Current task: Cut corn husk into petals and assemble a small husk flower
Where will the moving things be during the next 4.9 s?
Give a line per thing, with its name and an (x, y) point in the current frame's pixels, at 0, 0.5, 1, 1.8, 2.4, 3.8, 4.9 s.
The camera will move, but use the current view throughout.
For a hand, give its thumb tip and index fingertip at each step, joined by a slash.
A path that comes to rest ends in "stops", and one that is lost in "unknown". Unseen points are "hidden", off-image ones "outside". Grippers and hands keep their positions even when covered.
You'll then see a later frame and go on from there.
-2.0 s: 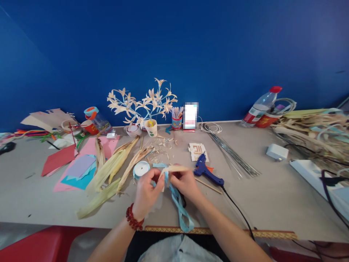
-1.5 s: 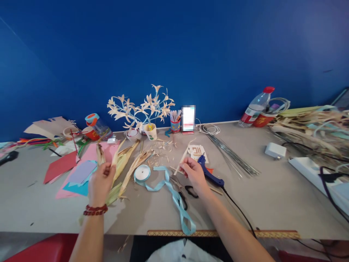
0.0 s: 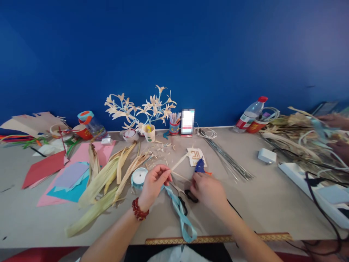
narrow corn husk strip: (178, 163) (170, 172) (176, 167) (181, 163) (175, 163) (173, 165) (177, 169)
thin wooden stick: (185, 179) (170, 163) (187, 162) (168, 168) (169, 170) stops
left hand: (170, 170)/(169, 173) (171, 174)/(170, 177) (172, 172)/(172, 177) (171, 172)/(171, 175) (169, 174)/(170, 178) (170, 178)/(171, 180) (171, 176)/(169, 178)
right hand: (196, 183)/(196, 184) (173, 170)/(173, 170) (180, 160)/(182, 168) (172, 171)/(175, 182) (173, 172)/(180, 186) (175, 174)/(182, 189) (172, 175)/(173, 187)

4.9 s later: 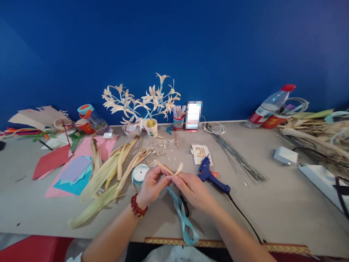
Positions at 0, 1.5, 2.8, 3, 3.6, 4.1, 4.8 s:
narrow corn husk strip: (179, 170) (176, 169) (175, 172) (176, 174) (168, 169) (166, 163) (176, 163)
thin wooden stick: (170, 172) (167, 169) (170, 175) (171, 174) (227, 169) (198, 165) (185, 174)
left hand: (171, 177)/(170, 179) (166, 176)/(165, 176) (171, 178)/(171, 179) (171, 178)/(170, 179) (164, 168)/(162, 171) (161, 169)/(159, 170) (171, 180)/(171, 176)
right hand: (173, 177)/(173, 188) (175, 182)/(179, 186) (173, 177)/(177, 191) (175, 176)/(184, 192) (232, 167)/(232, 189) (194, 160)/(189, 149) (175, 169)/(176, 173)

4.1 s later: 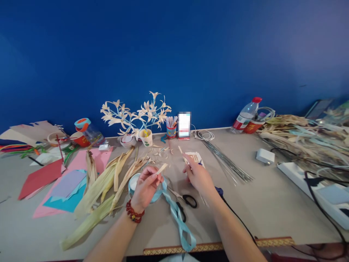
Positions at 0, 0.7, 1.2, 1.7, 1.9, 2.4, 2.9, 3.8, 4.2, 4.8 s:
narrow corn husk strip: (161, 169) (170, 168) (160, 171) (159, 171) (158, 171) (157, 171) (162, 176) (155, 171) (156, 173) (157, 174)
thin wooden stick: (190, 169) (173, 175) stops
black-handled scissors: (181, 199) (181, 199) (181, 199) (180, 202) (180, 202) (180, 199) (191, 189) (175, 195) (164, 198) (164, 198)
light blue ribbon: (178, 217) (178, 217) (178, 217) (178, 217) (183, 222) (184, 213) (183, 218) (178, 221) (183, 237) (183, 234)
left hand: (157, 175)/(155, 176) (166, 184)/(166, 181) (161, 177)/(160, 177) (162, 176)/(159, 176) (161, 175)/(158, 176) (160, 175)/(158, 176) (165, 178)/(163, 181) (155, 172)/(153, 173) (157, 174)/(155, 177) (158, 174)/(156, 176)
right hand: (187, 166)/(182, 155) (169, 173)/(171, 178) (180, 195)/(183, 197) (187, 208)/(190, 204) (190, 207)/(190, 203) (192, 204)/(191, 201) (199, 195)/(201, 190) (182, 204)/(181, 203) (168, 213)/(173, 210) (169, 209)/(176, 210)

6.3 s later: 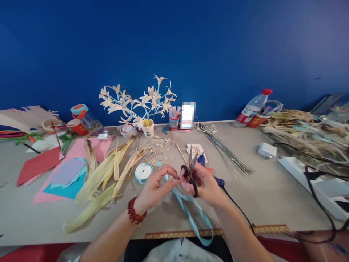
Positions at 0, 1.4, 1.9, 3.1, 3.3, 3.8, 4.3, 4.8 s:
narrow corn husk strip: (178, 182) (170, 171) (170, 171) (172, 172) (177, 183) (179, 174) (180, 168) (177, 168)
black-handled scissors: (190, 172) (176, 188) (178, 188) (183, 190) (195, 177) (200, 170) (204, 176) (190, 194)
light blue ribbon: (191, 214) (192, 226) (192, 225) (189, 215) (191, 216) (195, 217) (199, 221) (194, 222)
left hand: (178, 180)/(178, 182) (169, 173)/(167, 176) (169, 174)/(167, 176) (171, 175)/(168, 177) (174, 177)/(173, 180) (172, 174)/(172, 170) (184, 176)/(183, 180) (180, 174)/(179, 179)
right hand: (180, 184)/(186, 176) (170, 197)/(181, 199) (171, 199)/(183, 199) (177, 198)/(191, 199) (182, 188)/(188, 183) (186, 179)/(191, 174) (188, 183)/(194, 178) (189, 208)/(194, 203)

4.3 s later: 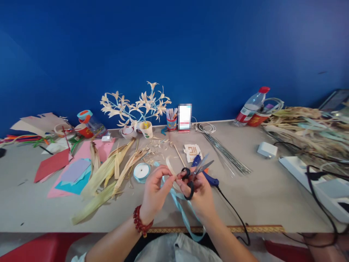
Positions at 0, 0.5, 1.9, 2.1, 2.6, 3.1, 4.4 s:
black-handled scissors: (193, 175) (180, 192) (182, 193) stops
right hand: (177, 181)/(184, 176) (176, 204)/(185, 201) (180, 205)/(188, 202) (179, 204)/(188, 201) stops

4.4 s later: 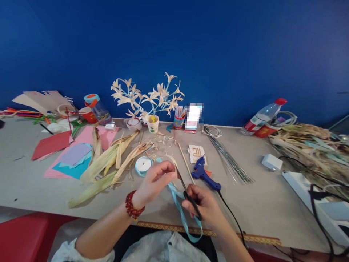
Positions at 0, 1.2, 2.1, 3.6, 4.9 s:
narrow corn husk strip: (173, 163) (176, 166) (180, 183) (176, 172) (176, 174)
black-handled scissors: (187, 192) (187, 195) (197, 172) (188, 193) (189, 195)
right hand: (181, 202)/(193, 202) (181, 204)/(193, 204) (184, 181)/(190, 174) (187, 205)/(191, 202) (188, 210)/(196, 204)

